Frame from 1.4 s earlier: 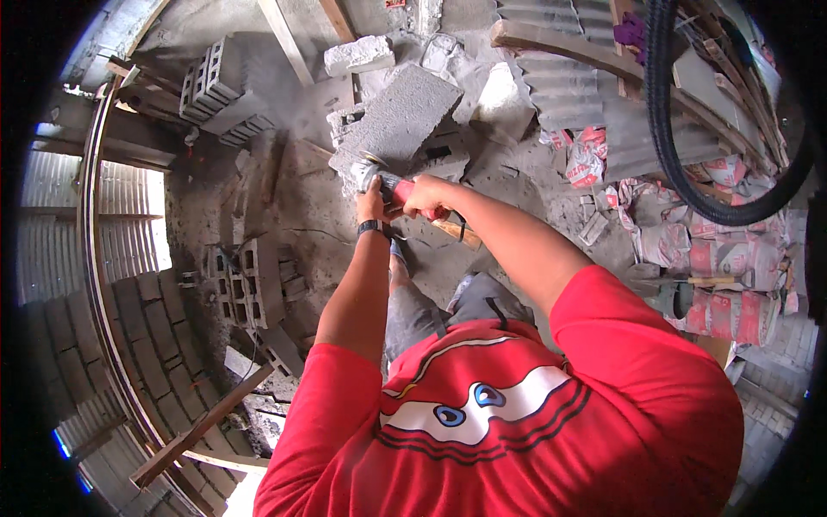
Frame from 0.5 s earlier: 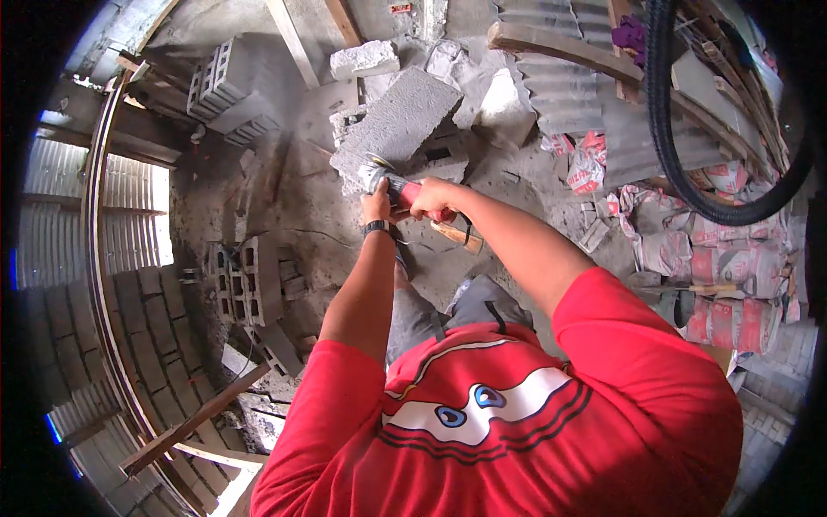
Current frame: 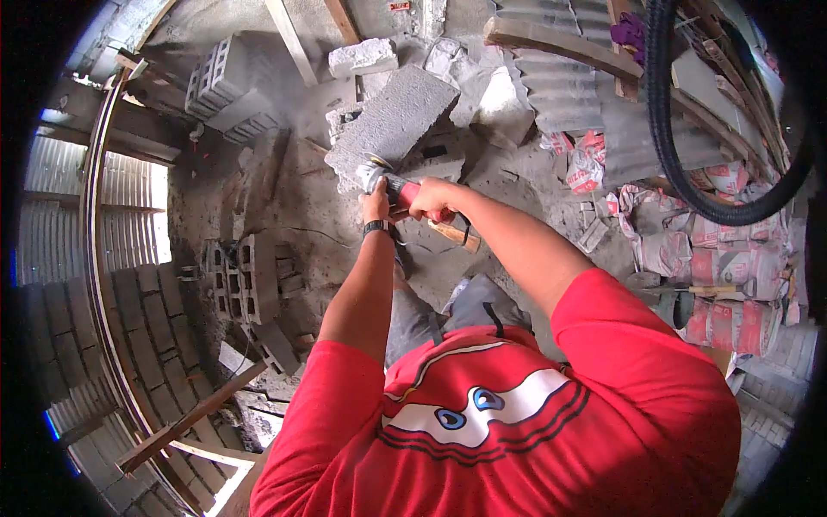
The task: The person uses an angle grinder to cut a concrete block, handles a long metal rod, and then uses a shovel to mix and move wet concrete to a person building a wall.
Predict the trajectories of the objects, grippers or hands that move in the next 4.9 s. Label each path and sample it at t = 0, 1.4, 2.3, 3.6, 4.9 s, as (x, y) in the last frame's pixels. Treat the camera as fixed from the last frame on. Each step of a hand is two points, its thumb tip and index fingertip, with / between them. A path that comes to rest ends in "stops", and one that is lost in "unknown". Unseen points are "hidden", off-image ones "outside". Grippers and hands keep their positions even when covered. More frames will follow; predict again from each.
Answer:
red angle grinder: (398, 187) (402, 194) (438, 205) (341, 160) (354, 162)
left hand: (378, 175)/(371, 190) (388, 181)/(374, 195) (420, 190)/(405, 200) (331, 154)/(333, 164) (341, 155)/(342, 169)
right hand: (415, 217)/(421, 213) (425, 226)/(426, 214) (457, 236)/(459, 220) (361, 183)/(368, 180) (369, 185)/(380, 181)

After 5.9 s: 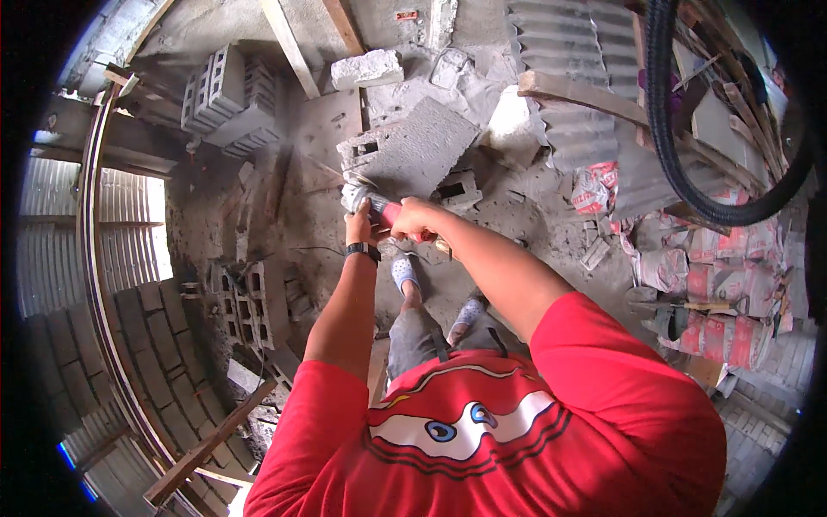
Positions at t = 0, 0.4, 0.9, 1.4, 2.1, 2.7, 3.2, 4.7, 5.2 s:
red angle grinder: (380, 207) (384, 207) (391, 210) (396, 212) (406, 217) (417, 220) (418, 221) (430, 227) (432, 229)
left hand: (366, 197)/(365, 208) (370, 199)/(372, 209) (375, 200)/(379, 212) (381, 202)/(385, 211) (390, 205)/(391, 216) (395, 208)/(398, 219) (399, 210)/(403, 219) (413, 214)/(406, 224) (417, 216)/(407, 225)
right hand: (403, 238)/(410, 230) (408, 241)/(416, 235) (415, 243)/(421, 235) (420, 244)/(428, 240) (432, 250)/(439, 245) (442, 253)/(446, 245) (444, 255)/(448, 247) (454, 262)/(460, 256) (462, 263)/(463, 255)

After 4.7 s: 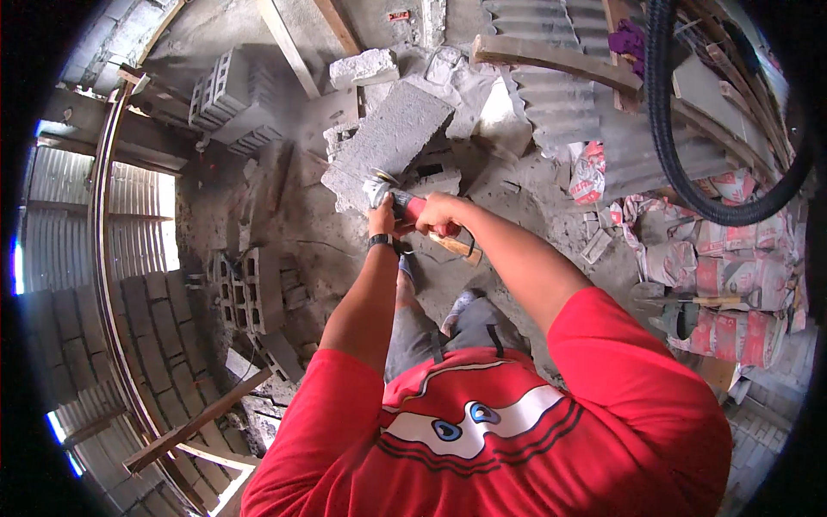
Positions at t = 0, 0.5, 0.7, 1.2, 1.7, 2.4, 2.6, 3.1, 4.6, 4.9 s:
red angle grinder: (403, 202) (406, 204) (406, 207) (411, 206) (414, 209) (426, 217) (456, 226) (470, 205) (239, 263) (232, 286)
left hand: (387, 190)/(384, 203) (392, 193)/(386, 205) (392, 196)/(382, 208) (393, 192)/(394, 206) (398, 195)/(389, 207) (415, 205)/(405, 217) (444, 216)/(428, 221) (438, 205)/(448, 195) (245, 248)/(246, 252) (244, 292)/(253, 294)
right hand: (423, 234)/(431, 228) (431, 234)/(433, 228) (431, 236)/(434, 228) (432, 236)/(437, 229) (437, 238)/(441, 231) (453, 248)/(455, 237) (480, 262)/(477, 246) (492, 261)/(483, 239) (268, 264)/(269, 250) (254, 288)/(251, 275)

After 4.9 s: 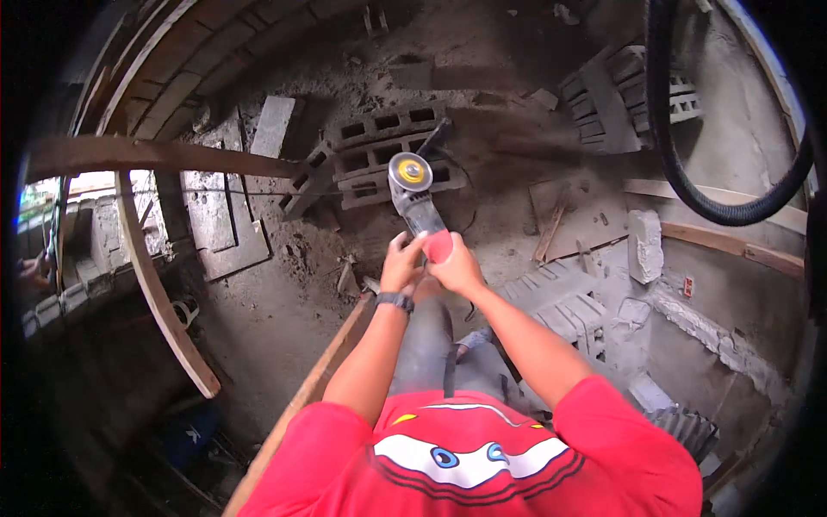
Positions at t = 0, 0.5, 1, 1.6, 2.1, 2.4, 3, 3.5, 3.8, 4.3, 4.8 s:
red angle grinder: (424, 217) (381, 148) (380, 158) stops
gray hollow concrete block: (597, 377) (597, 377) (597, 377) (597, 377) (597, 377) (597, 377) (579, 389) stops
left hand: (419, 240)/(413, 239) (359, 315)/(353, 314) (364, 290)/(360, 285) (396, 278)/(392, 269) (527, 349)/(526, 328) (548, 348)/(563, 320) (554, 371)/(554, 342) (557, 376)/(557, 352) (558, 370)/(559, 350) (553, 343)/(553, 329) (598, 411)/(611, 398)
right hand: (430, 263)/(444, 240) (376, 184)/(397, 171) (396, 210)/(419, 187) outside outside outside (594, 394)/(609, 393) (587, 375)/(607, 379) (585, 375)/(605, 380) (590, 373)/(605, 376) (484, 463)/(485, 456)

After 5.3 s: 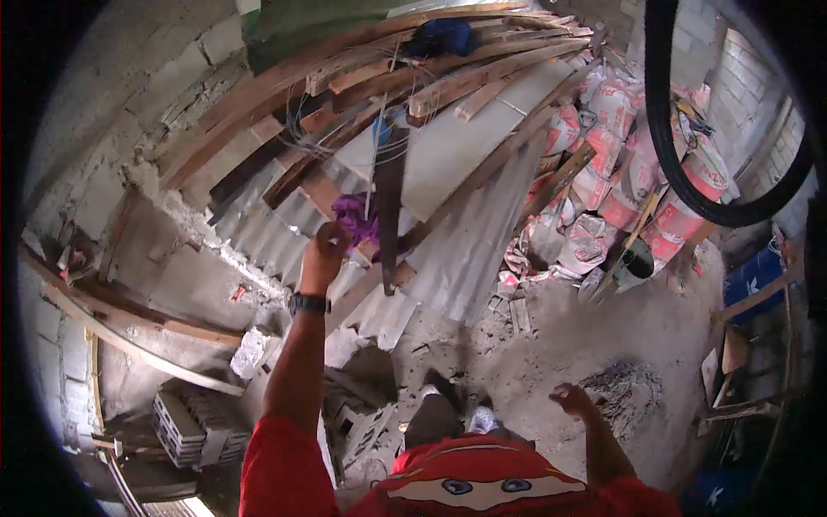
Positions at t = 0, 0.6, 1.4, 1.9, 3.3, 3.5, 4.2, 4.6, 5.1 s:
long metal rod: (380, 129) (368, 135) (397, 345) (476, 514) (237, 431) (231, 458) (222, 448) (225, 455) (226, 455)
left hand: (346, 236)/(341, 228) (345, 212)/(343, 208) (436, 497)/(456, 509) outside (227, 453)/(248, 463) (239, 455)/(259, 461) (235, 454)/(253, 457) (251, 455)/(265, 457) (242, 458)/(258, 462)
right hand: (550, 398)/(556, 391) (566, 353)/(567, 351) (476, 268)/(456, 270) (366, 324)/(360, 365) (83, 436)/(95, 415) (119, 473)/(136, 463) (117, 472)/(133, 463) (143, 469)/(157, 458) (131, 474)/(132, 458)

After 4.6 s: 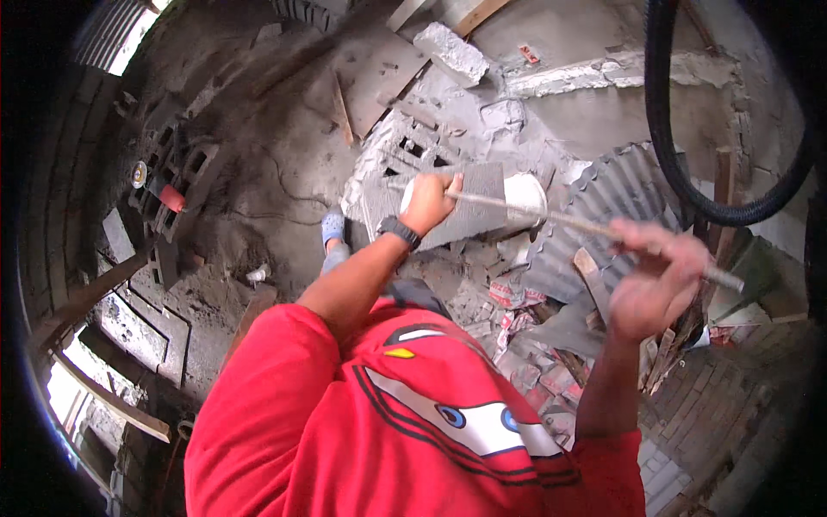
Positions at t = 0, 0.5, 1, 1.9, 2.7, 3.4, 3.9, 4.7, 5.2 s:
long metal rod: (549, 215) (562, 232) (560, 234) (591, 271) (584, 283) (568, 294) (552, 290) (591, 329) (593, 328)
left hand: (480, 186)/(468, 200) (502, 198)/(483, 212) (506, 203)/(488, 217) (519, 214)/(496, 228) (522, 231)/(500, 241) (502, 243)/(486, 249) (495, 249)/(479, 256) (538, 282)/(513, 283) (530, 283)/(522, 281)
right hand: (725, 297)/(694, 268) (748, 328)/(741, 304) (732, 315)/(723, 290) (734, 344)/(720, 323) (731, 384)/(708, 343) (699, 368)/(683, 351) (677, 370)/(662, 350) (718, 420)/(698, 396) (720, 418)/(701, 393)

